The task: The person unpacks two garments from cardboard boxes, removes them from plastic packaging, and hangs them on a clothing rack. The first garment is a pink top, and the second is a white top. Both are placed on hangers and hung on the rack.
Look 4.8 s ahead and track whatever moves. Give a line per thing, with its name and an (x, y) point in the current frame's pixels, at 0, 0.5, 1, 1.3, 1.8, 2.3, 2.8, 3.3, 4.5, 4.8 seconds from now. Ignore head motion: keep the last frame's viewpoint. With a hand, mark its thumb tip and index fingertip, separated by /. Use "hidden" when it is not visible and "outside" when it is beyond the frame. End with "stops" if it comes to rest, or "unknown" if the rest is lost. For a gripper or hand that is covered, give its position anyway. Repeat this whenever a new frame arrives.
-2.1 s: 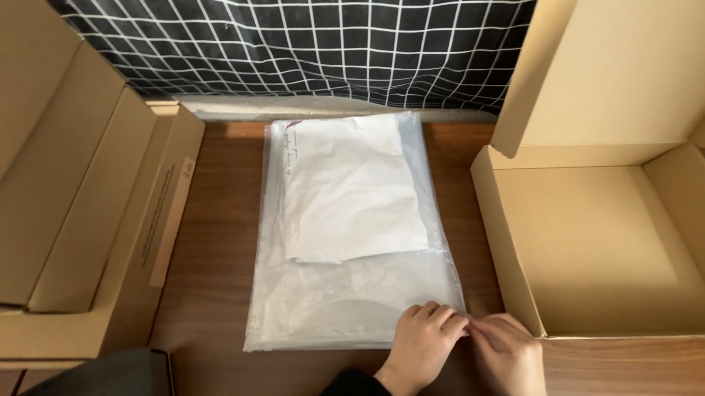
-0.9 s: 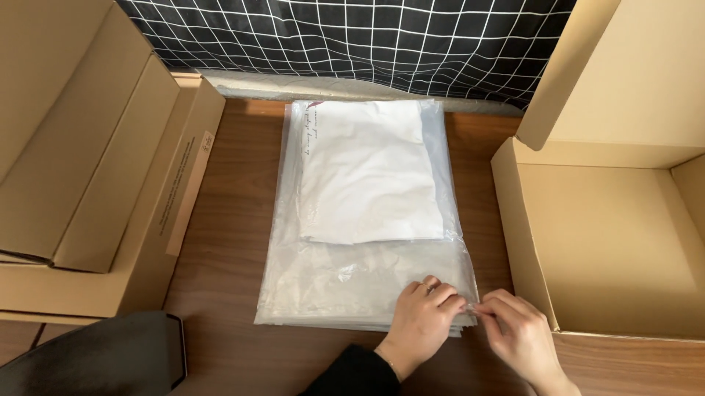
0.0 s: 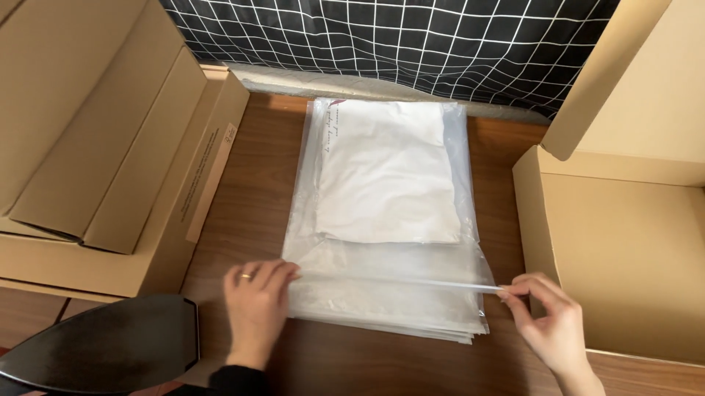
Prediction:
white top with script print: (387, 173) (387, 173) (387, 173) (387, 173) (387, 173) (387, 173) (386, 179) (390, 201) outside (348, 320)
clear plastic zip bag: (388, 209) (383, 220) (382, 220) (383, 219) (380, 218) (378, 209) (382, 218) (379, 204) (392, 185) (393, 211)
left hand: (293, 276)/(295, 266) (304, 313)/(294, 293) (329, 317)/(330, 291) (332, 305)/(326, 296) (335, 283)/(327, 286) (399, 269)/(391, 270) (376, 210)/(390, 232) (380, 236)/(386, 222) outside (274, 344)/(309, 276)
right hand: (505, 294)/(509, 299) (482, 328)/(490, 338) (482, 326)/(490, 335) (485, 321)/(492, 328) (397, 314)/(412, 273) (406, 258)/(412, 260) (404, 309)/(401, 299) (396, 129)/(388, 117) (347, 205)/(335, 198) (425, 197)/(378, 246)

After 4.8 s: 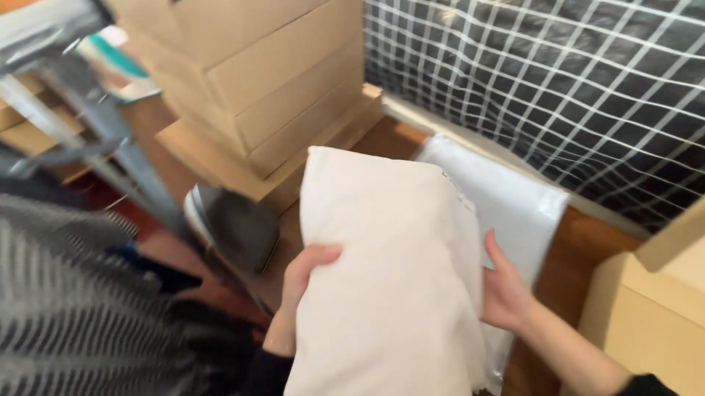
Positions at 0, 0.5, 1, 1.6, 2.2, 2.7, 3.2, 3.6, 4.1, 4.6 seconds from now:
white top with script print: (388, 280) (450, 243) (454, 251) stops
clear plastic zip bag: (507, 220) (507, 220) (507, 220) (507, 220) (507, 220) (507, 220) (507, 220) (431, 223) (430, 213) (429, 209)
left hand: (339, 253)/(376, 236) (414, 191)/(418, 194) (460, 202)/(469, 177) (444, 165)/(447, 152) (375, 212)/(386, 205) (336, 255)/(349, 249) (328, 273)/(340, 259) (332, 262)/(339, 259) (338, 248)/(339, 248) (334, 252)/(341, 251)
right hand: (491, 232)/(432, 257) (519, 265)/(510, 258) (500, 212)/(527, 193) (541, 219)/(557, 210) (527, 314)/(544, 282) (484, 389)/(491, 365) (433, 336)/(436, 335) (339, 278)/(344, 266) (341, 245)/(348, 252) (343, 253)/(348, 262)

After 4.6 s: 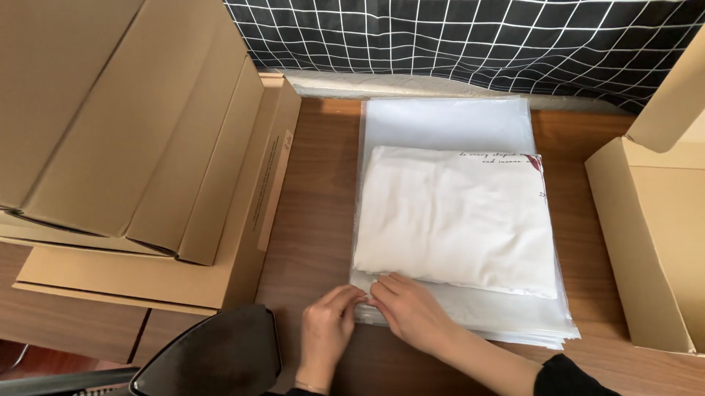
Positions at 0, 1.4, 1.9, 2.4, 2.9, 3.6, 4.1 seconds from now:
white top with script print: (457, 218) (457, 218) (457, 218) (457, 218) (445, 214) (530, 387) outside
clear plastic zip bag: (455, 215) (456, 217) (455, 217) (462, 228) (504, 243) stops
left hand: (353, 298)/(361, 294) (349, 287)/(355, 288) (348, 287)/(354, 286) (364, 298)/(362, 304) (382, 295)/(429, 291) outside outside
right hand: (369, 299)/(379, 304) (419, 311)/(434, 314) (550, 333)/(559, 324) (564, 291)/(568, 253) (513, 224)/(494, 225) (653, 381)/(586, 340) outside

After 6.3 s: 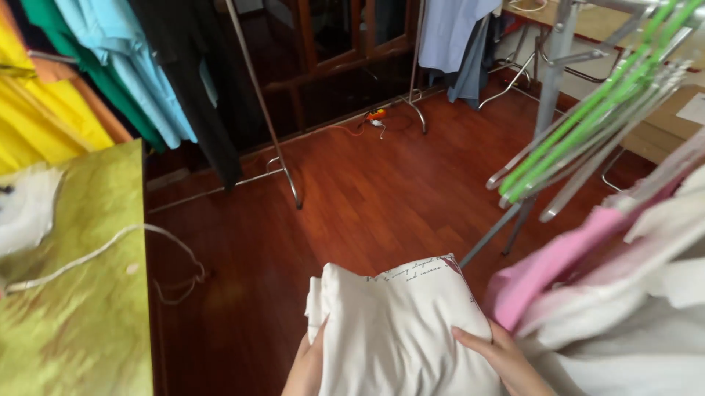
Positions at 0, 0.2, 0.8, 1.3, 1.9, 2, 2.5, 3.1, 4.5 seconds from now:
white top with script print: (397, 335) (369, 312) (385, 318) (379, 312) (312, 298) (312, 299) (300, 314) (355, 296) (349, 318)
left hand: (328, 303)/(326, 310) (363, 285)/(371, 283) (377, 294)/(375, 304) (355, 298)/(344, 291) (281, 261)/(277, 257) (282, 262)/(281, 258) (271, 267)/(272, 265) (279, 294)/(262, 284) (333, 272)/(324, 254)
right hand: (457, 331)/(457, 315) (436, 309)/(437, 291) (398, 286)/(386, 295) (386, 282)/(382, 291) (373, 305)/(373, 275) (358, 309)/(352, 283) (315, 331)/(318, 328) (384, 222)/(382, 230) (345, 275)/(363, 293)

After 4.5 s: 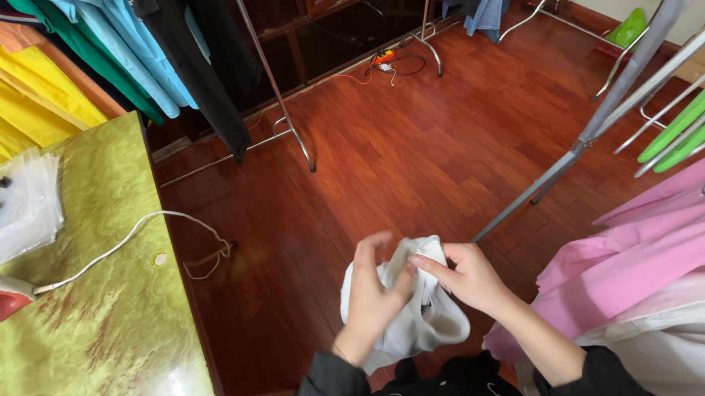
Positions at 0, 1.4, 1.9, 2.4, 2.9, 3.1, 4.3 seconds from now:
white top with script print: (416, 306) (478, 315) (477, 310) (447, 270) (480, 270) (484, 274) (422, 258)
silver wire hanger: hidden hidden hidden outside outside outside (507, 293)
left hand: (407, 265)/(390, 243) (474, 270)/(480, 253) (485, 260)/(498, 270) (414, 205)/(436, 204) (446, 224)/(472, 213) (456, 221)/(479, 208) (413, 212)/(422, 201)
right hand: (415, 264)/(438, 283) (483, 239)/(494, 268) (492, 274)/(503, 262) (497, 286)/(498, 268) outside outside (554, 355)/(526, 336)

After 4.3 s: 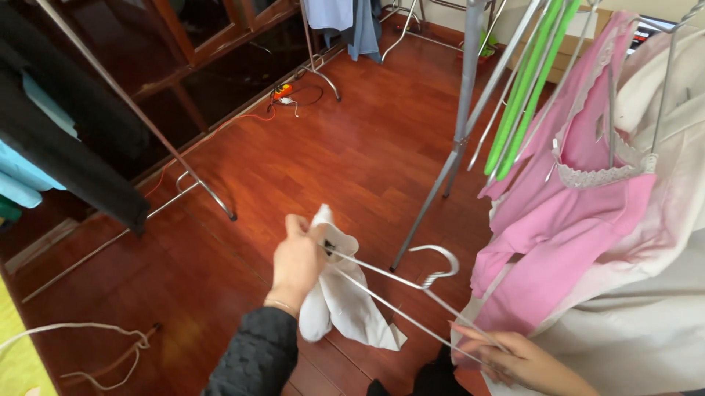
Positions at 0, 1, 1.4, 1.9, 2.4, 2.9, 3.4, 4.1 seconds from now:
white top with script print: (339, 291) (356, 286) (332, 315) (358, 318) (435, 319) (535, 294) (581, 222) (486, 227)
silver wire hanger: (421, 303) (404, 255) (333, 265) (381, 283) (494, 293) (608, 219) (655, 61) (588, 56)
left hand: (320, 248)/(326, 234) (351, 232)/(327, 243) (295, 263)/(266, 272) (332, 282)/(320, 284) (359, 238)/(355, 232) (459, 216)/(464, 195) (402, 208)/(414, 197) (440, 237)/(456, 232)
right hand: (474, 347)/(451, 335) (449, 317)/(404, 318) (475, 294)/(474, 290) (435, 285)/(430, 271) (548, 318)/(525, 316) (629, 312)/(615, 294) (631, 137)/(621, 114) (546, 199)/(557, 155)

